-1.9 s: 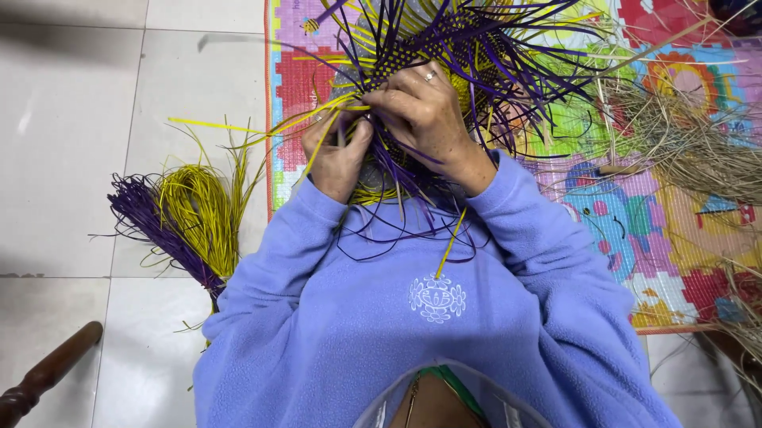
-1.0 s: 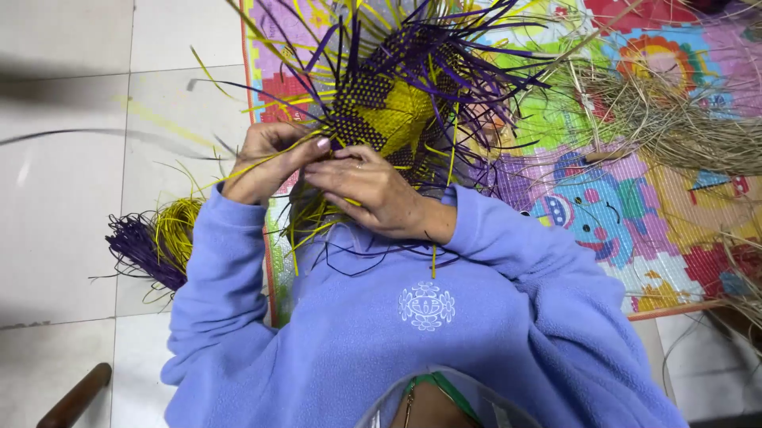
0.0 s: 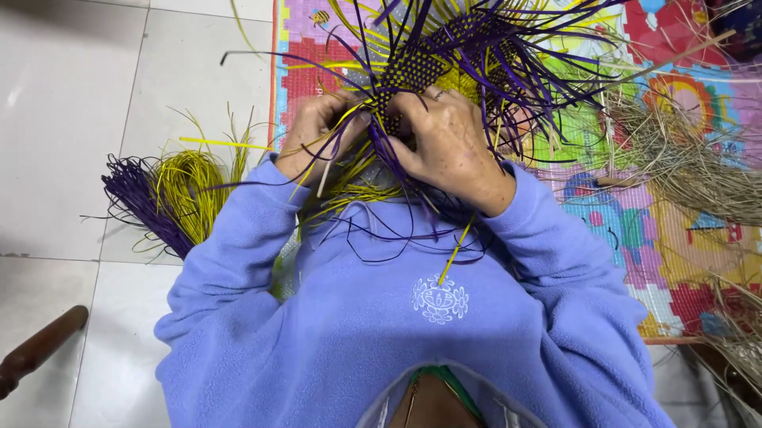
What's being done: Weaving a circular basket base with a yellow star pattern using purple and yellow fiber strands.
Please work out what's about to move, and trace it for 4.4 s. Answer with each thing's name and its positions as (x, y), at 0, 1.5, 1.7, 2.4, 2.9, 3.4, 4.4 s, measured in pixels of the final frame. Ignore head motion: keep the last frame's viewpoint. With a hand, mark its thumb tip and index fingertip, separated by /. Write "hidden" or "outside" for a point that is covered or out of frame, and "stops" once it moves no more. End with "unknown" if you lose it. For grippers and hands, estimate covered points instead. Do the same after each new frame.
left hand: (367, 121)/(368, 121) (363, 114)/(373, 119) (369, 119)/(372, 119) (365, 116)/(367, 100) (362, 110)/(365, 96) (367, 108)/(373, 96) (380, 121)/(381, 110)
right hand: (392, 139)/(392, 112) (384, 119)/(380, 113) (379, 96)/(375, 95) (376, 104)/(373, 92) (380, 120)/(386, 117) (400, 106)/(398, 90) (380, 104)/(388, 102)

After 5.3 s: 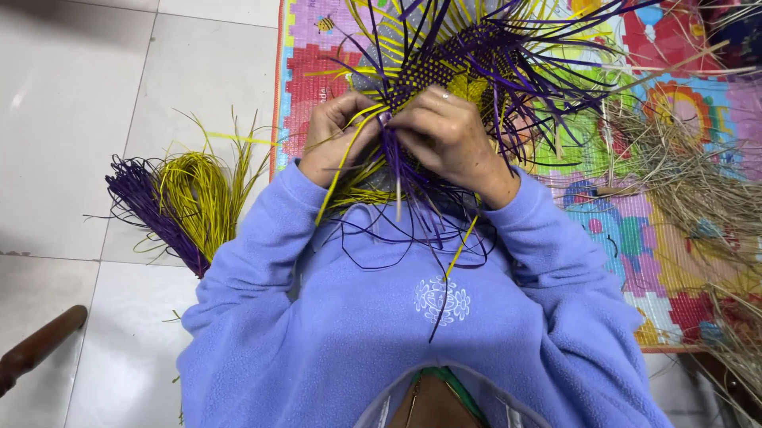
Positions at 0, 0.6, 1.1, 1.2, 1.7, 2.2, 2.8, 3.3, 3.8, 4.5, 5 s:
left hand: (381, 119)/(383, 113) (384, 116)/(385, 114) (386, 112)/(381, 116) (388, 113)/(382, 113) (385, 120)/(386, 105) (374, 105)/(372, 114) (354, 114)/(368, 103) (367, 113)/(372, 117) (363, 113)/(371, 116) (370, 111)/(370, 115) (369, 106)/(372, 115)
right hand: (398, 124)/(391, 123) (397, 129)/(395, 126) (414, 200)/(410, 195) (416, 171)/(408, 165) (403, 109)/(389, 95) (371, 158)/(359, 142) (407, 112)/(388, 101) (390, 116)/(380, 102) (383, 107)/(386, 100) (384, 99)/(385, 91) (388, 120)/(385, 118)

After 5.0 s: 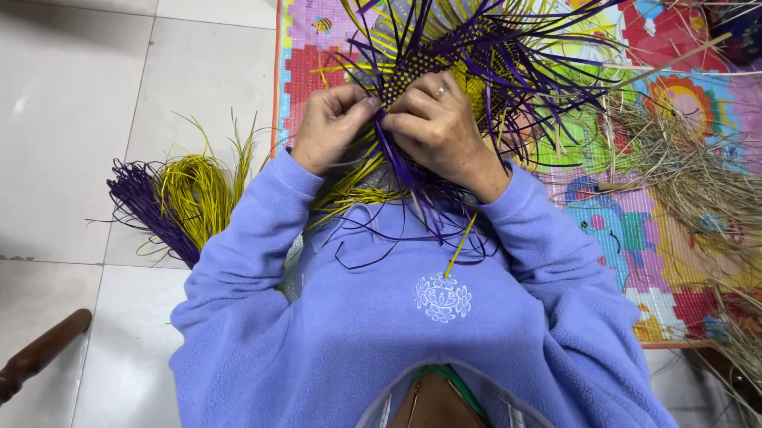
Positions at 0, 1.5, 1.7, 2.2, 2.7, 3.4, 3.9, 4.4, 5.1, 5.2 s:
left hand: (372, 107)/(374, 116) (380, 116)/(374, 100) (380, 115)/(382, 100) (371, 104)/(367, 116) (355, 111)/(365, 104) (363, 116)/(366, 113) (374, 116)/(374, 119) (371, 109)/(380, 103) (380, 104)/(379, 101) (378, 106)/(381, 98)
right hand: (390, 121)/(387, 119) (394, 110)/(386, 92) (396, 106)/(386, 91) (362, 161)/(352, 146) (406, 110)/(388, 95) (382, 104)/(377, 86) (386, 103)/(382, 100) (389, 100)/(388, 89) (390, 94)/(391, 89) (392, 94)/(390, 88)

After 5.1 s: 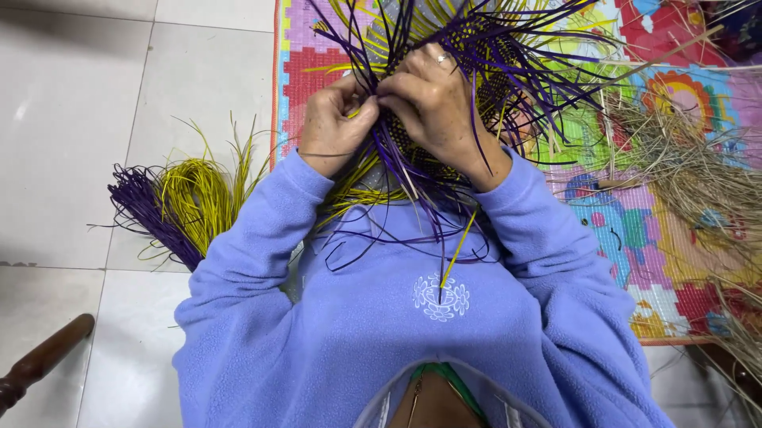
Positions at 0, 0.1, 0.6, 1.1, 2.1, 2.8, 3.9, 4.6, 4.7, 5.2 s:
purple and yellow woven basket base: (448, 83) (448, 84) (446, 85) (447, 85) (443, 84) (446, 90) (439, 98) (447, 90) (447, 90) (440, 103)
left hand: (374, 104)/(373, 102) (371, 107)/(374, 98) (373, 114)/(374, 97) (376, 112)/(374, 103) (370, 107)/(361, 99) (378, 110)/(385, 90) (355, 101)/(359, 98) (368, 111)/(365, 121) (367, 112)/(364, 120) (366, 110)/(373, 112)
right hand: (383, 94)/(383, 89) (384, 94)/(382, 89) (381, 104)/(388, 93) (379, 98)/(386, 95) (386, 106)/(370, 94) (383, 118)/(388, 110) (344, 202)/(334, 190) (384, 100)/(382, 93) (380, 104)/(384, 95) (375, 113)/(371, 118)

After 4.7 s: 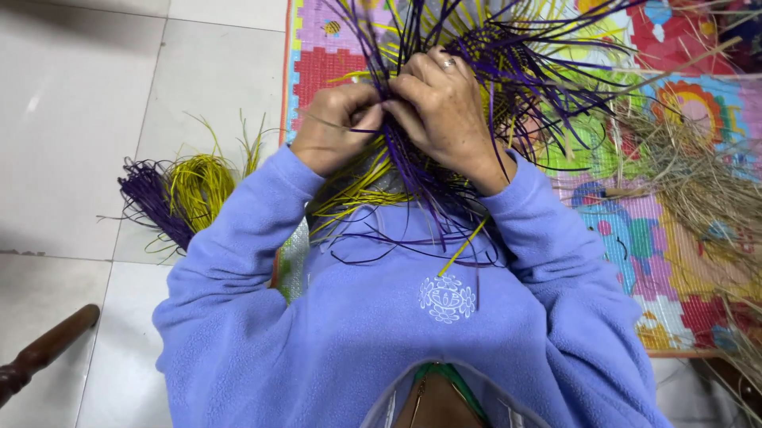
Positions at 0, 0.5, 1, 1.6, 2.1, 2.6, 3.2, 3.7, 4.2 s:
purple and yellow woven basket base: (460, 90) (451, 103) (450, 98) (456, 92) (462, 91) (462, 90) (457, 91) (442, 90) (446, 93)
left hand: (377, 110)/(374, 118) (376, 108)/(383, 111) (378, 112)/(378, 114) (385, 107)/(383, 113) (387, 106)/(392, 94) (388, 107)/(381, 95) (384, 97)/(383, 85) (376, 93)/(376, 99) (384, 103)/(379, 106)
right hand: (391, 103)/(396, 94) (386, 112)/(382, 116) (386, 97)/(386, 88) (399, 98)/(392, 92) (404, 93)/(399, 80) (410, 112)/(401, 105) (405, 101)/(400, 97) (361, 148)/(345, 140) (359, 156)/(343, 142)

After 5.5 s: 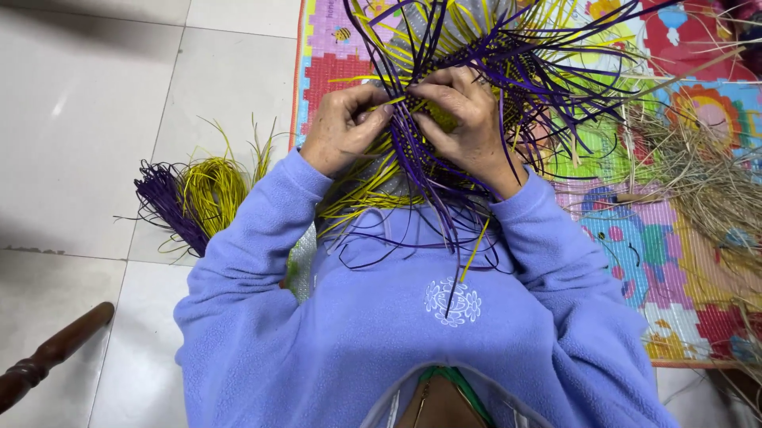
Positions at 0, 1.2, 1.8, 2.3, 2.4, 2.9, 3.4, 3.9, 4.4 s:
left hand: (384, 113)/(389, 113) (383, 105)/(390, 108) (390, 109)/(391, 107) (395, 104)/(398, 109) (396, 109)/(395, 111) (389, 107)/(396, 92) (397, 104)/(391, 102) (400, 107)/(399, 91) (401, 97)/(395, 103)
right hand: (417, 116)/(414, 87) (392, 116)/(389, 117) (410, 94)/(409, 86) (411, 101)/(405, 95) (409, 89)/(405, 82) (408, 94)/(406, 84) (414, 132)/(406, 126) (411, 99)/(404, 81) (379, 143)/(367, 133)

